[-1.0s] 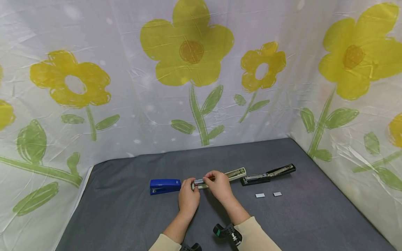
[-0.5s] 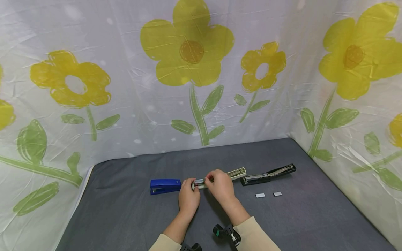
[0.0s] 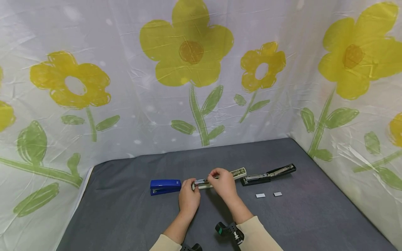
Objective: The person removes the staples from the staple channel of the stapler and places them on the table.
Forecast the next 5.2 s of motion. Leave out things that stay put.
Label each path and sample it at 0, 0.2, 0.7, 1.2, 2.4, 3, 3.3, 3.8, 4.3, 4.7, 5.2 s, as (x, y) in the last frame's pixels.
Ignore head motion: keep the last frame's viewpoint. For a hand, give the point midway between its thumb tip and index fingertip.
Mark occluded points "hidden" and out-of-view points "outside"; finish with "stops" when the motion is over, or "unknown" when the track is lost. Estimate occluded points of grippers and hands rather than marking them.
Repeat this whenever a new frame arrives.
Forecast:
silver staple strip: (203, 181) (206, 180) (210, 183) (217, 187) (236, 199) stops
right hand: (206, 177) (207, 176) (209, 179) (218, 187) (238, 196) (239, 199) (238, 200) (239, 189) (227, 176) (213, 174) (204, 180)

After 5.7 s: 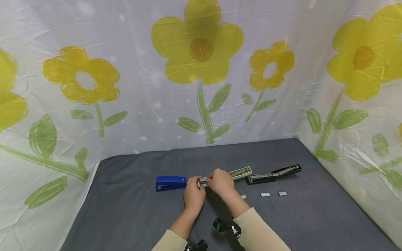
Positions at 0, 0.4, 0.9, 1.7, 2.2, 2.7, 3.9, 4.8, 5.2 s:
silver staple strip: (203, 180) (204, 180) (202, 181) (202, 179) (206, 173) (213, 176) (221, 199) stops
right hand: (204, 181) (204, 179) (203, 180) (202, 176) (210, 172) (215, 177) (225, 198) (225, 193) (227, 182)

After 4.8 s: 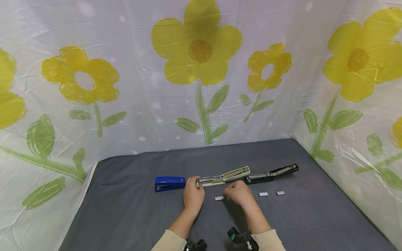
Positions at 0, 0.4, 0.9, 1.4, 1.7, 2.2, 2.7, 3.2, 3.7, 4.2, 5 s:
blue stapler: (170, 183) (170, 183) (170, 183) (170, 183) (170, 183) (170, 183) (170, 183) (169, 183) (161, 183) (161, 183) (174, 182)
left hand: (198, 180) (198, 180) (197, 180) (198, 180) (198, 180) (197, 180) (189, 182) (157, 175) (150, 185) (154, 186) (154, 186)
right hand: (224, 193) (226, 182) (210, 177) (202, 179) (203, 178) (207, 177) (196, 177) (173, 181) (159, 181) (159, 181) (172, 168)

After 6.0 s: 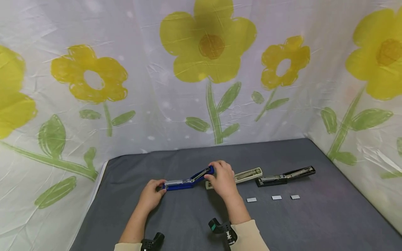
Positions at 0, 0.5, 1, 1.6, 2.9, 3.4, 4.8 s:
blue stapler: (190, 182) (190, 183) (188, 184) (181, 185) (176, 186) (177, 186) (189, 183)
silver staple strip: (178, 182) (178, 182) (178, 182) (178, 182) (172, 183) (172, 182) (180, 201)
right hand: (203, 170) (208, 174) (191, 174) (178, 184) (174, 184) (174, 181) (182, 200)

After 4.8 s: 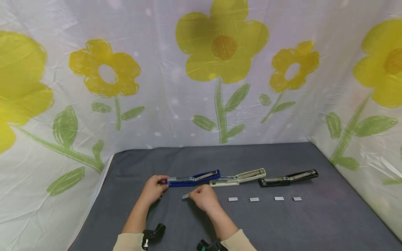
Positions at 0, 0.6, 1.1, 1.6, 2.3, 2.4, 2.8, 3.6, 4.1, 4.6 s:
blue stapler: (193, 181) (193, 180) (193, 180) (186, 181) (202, 178) (201, 178) (198, 179) (201, 178) stops
right hand: (187, 196) (194, 201) (192, 198) (184, 183) (171, 181) (170, 181) (165, 181) (175, 183) (169, 179) (170, 176)

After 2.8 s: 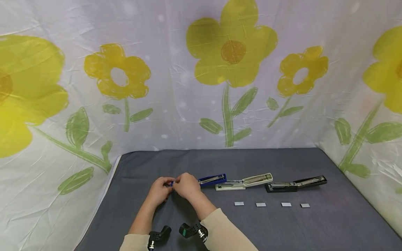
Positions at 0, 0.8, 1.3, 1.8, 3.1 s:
silver staple strip: (178, 181) (179, 181) (175, 182) (176, 180) (169, 204)
right hand: (171, 183) (181, 185) (175, 181) (176, 178) (172, 204)

